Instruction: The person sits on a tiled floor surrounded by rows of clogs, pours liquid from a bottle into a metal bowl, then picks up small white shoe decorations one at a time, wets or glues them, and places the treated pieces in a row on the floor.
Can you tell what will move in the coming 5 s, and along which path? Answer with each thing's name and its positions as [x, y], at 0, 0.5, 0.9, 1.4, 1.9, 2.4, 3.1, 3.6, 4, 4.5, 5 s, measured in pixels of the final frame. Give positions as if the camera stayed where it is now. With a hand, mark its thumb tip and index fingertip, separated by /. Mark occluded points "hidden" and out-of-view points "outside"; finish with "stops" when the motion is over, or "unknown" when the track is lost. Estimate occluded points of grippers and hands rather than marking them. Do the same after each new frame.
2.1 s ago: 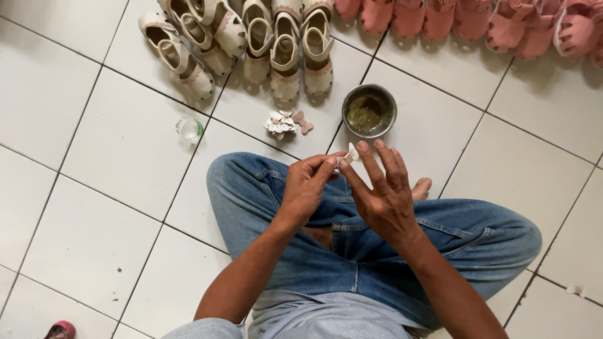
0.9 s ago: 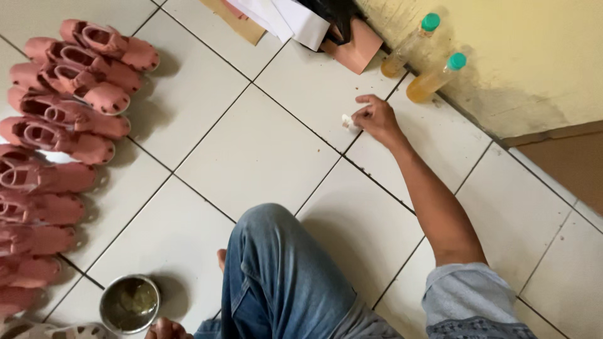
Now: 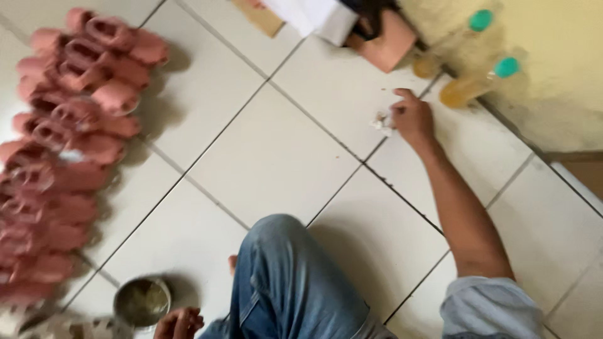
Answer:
small white bow decoration: [388, 125] hidden hidden hidden [378, 117] stops
small white bow decoration: outside outside outside [145, 328] outside outside outside outside outside outside outside
left hand: [181, 301]/[191, 303] [179, 315]/[192, 315] outside outside outside outside outside outside outside outside outside
right hand: [398, 108]/[394, 92] [308, 129]/[300, 115] [175, 280]/[148, 270] [165, 308]/[138, 300] [159, 338]/outside [186, 278]/[177, 255] outside outside outside [180, 332]/outside [187, 275]/[180, 252]

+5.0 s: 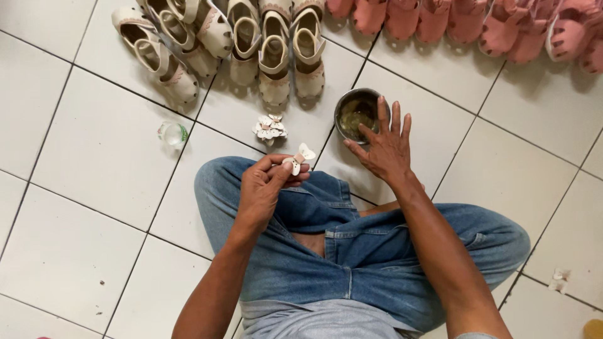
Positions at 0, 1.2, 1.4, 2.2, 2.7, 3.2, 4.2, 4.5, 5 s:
small white bow decoration: [299, 159] [321, 163] [315, 165] [437, 212] [510, 266] [517, 294] hidden hidden hidden
cream child's shoe: [274, 71] [274, 71] [274, 71] [274, 71] [274, 71] [274, 71] [274, 71] [273, 54] [297, 91]
left hand: [288, 162]/[297, 157] [308, 160]/[320, 153] [305, 158]/[318, 154] [357, 178]/[367, 173] [368, 169]/[372, 166] [310, 139]/[316, 140] [323, 141]/[325, 144] [289, 82]/[282, 58] [299, 94]/[293, 92]
right hand: [348, 145]/[362, 129] [335, 183]/[320, 168] [334, 183]/[318, 168] [411, 190]/[421, 161] [515, 268]/[534, 266] [539, 305]/[559, 306] unknown

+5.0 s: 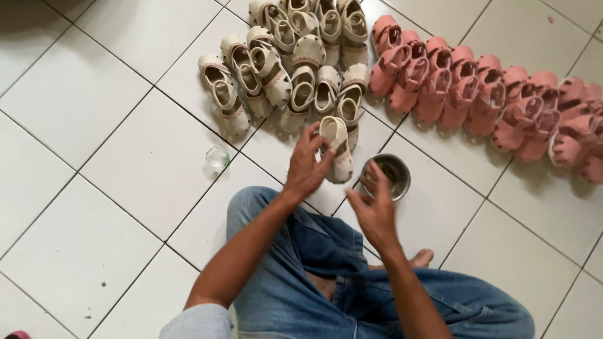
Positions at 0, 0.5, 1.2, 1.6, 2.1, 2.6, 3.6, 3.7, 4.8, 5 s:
cream child's shoe: [335, 149] [343, 207] [353, 231] [278, 140] [334, 116] [326, 115] stops
small white bow decoration: hidden hidden hidden hidden hidden hidden [332, 178] [335, 180] [334, 206] [342, 212]
left hand: [332, 152]/[328, 148] [326, 182]/[339, 173] [337, 201]/[337, 190] [255, 122]/[274, 118] [336, 107]/[324, 81] [294, 160]/[292, 148] [312, 174]/[321, 176] [317, 179]/[325, 180] [326, 203]/[332, 200] [334, 207]/[341, 205]
right hand: [351, 193]/[373, 163] [365, 222]/[382, 192] [356, 237]/[362, 216] [394, 220]/[414, 194] [376, 216]/[389, 191] [314, 179]/[315, 158] [347, 184]/[359, 162] [349, 186]/[360, 164] [371, 202]/[382, 198] [369, 211]/[376, 204]

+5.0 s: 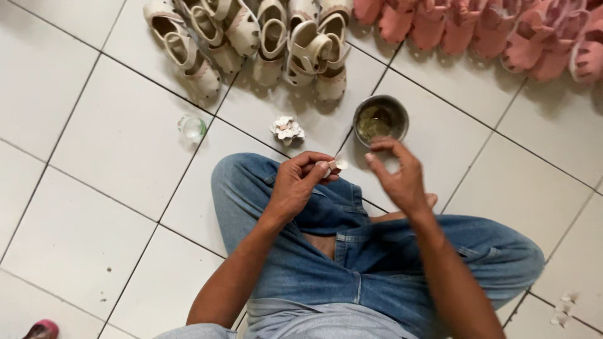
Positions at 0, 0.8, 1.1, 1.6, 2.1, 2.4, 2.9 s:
small white bow decoration: [334, 167] [348, 173] [352, 175] [349, 179] [351, 173] [346, 170] [344, 170]
left hand: [325, 163]/[333, 160] [336, 171]/[347, 173] [339, 175]/[351, 174] [337, 176]/[348, 176] [337, 173]/[347, 173] [334, 170]/[344, 173] [332, 168]/[342, 170]
right hand: [365, 161]/[372, 152] [367, 186]/[363, 175] [362, 185]/[359, 173] [366, 193]/[361, 182] [359, 192]/[347, 176] [356, 191]/[345, 175] [356, 191]/[343, 172]

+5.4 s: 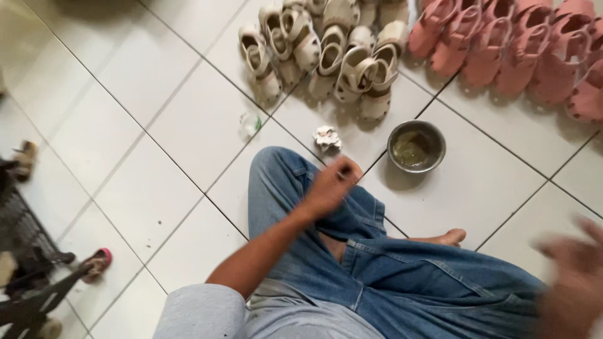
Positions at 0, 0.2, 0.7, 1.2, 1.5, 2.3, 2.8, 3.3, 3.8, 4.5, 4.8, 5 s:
bunch of white bow decorations: [327, 138] [327, 138] [327, 138] [327, 138] [327, 138] [291, 126] [268, 119] stops
small white bow decoration: hidden hidden hidden [361, 154] [371, 153] [383, 160] [371, 164] [369, 179] [378, 181] [405, 167] [381, 180] [423, 168]
left hand: [358, 174]/[357, 175] [309, 142]/[316, 155] [301, 151]/[308, 151] [354, 140]/[355, 145] [362, 141]/[363, 145] [326, 139]/[336, 119] [285, 118]/[278, 108] [369, 170]/[373, 173] [372, 175]/[376, 178] [357, 149]/[355, 134] [354, 169]/[365, 169] [351, 167]/[361, 172]
right hand: [554, 251]/[579, 235] [402, 177]/[409, 155] [347, 151]/[358, 124] [360, 162]/[373, 129] [382, 159]/[401, 135] [395, 166]/[408, 144] [386, 166]/[400, 141] [372, 185]/[396, 157] [392, 180]/[417, 156] [412, 171]/[431, 156] [393, 177]/[404, 159] [407, 172]/[416, 151]

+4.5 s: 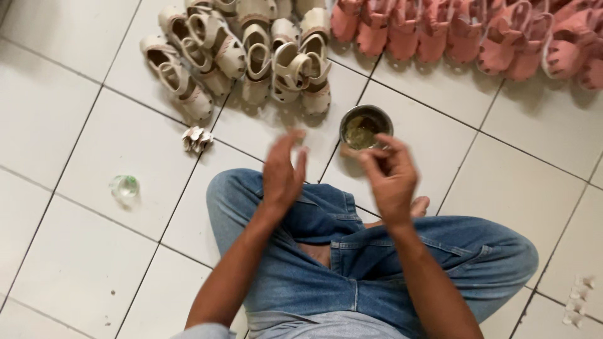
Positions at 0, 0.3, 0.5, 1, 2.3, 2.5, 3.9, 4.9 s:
small white bow decoration: [356, 153] [337, 171] [371, 147] [365, 145] [376, 144] [389, 142] [394, 171] [363, 183]
left hand: [305, 146]/[298, 131] [307, 167]/[317, 162] [303, 165]/[314, 167] [333, 164]/[334, 159] [340, 165]/[340, 165] [340, 166]/[340, 165] [364, 183]/[374, 173] [361, 189]/[369, 176]
right hand: [363, 156]/[377, 136] [347, 165]/[353, 145] [357, 155]/[360, 132] [378, 152]/[393, 125] [379, 151]/[392, 136] [391, 153]/[407, 137] [400, 182]/[413, 154] [397, 192]/[359, 179]

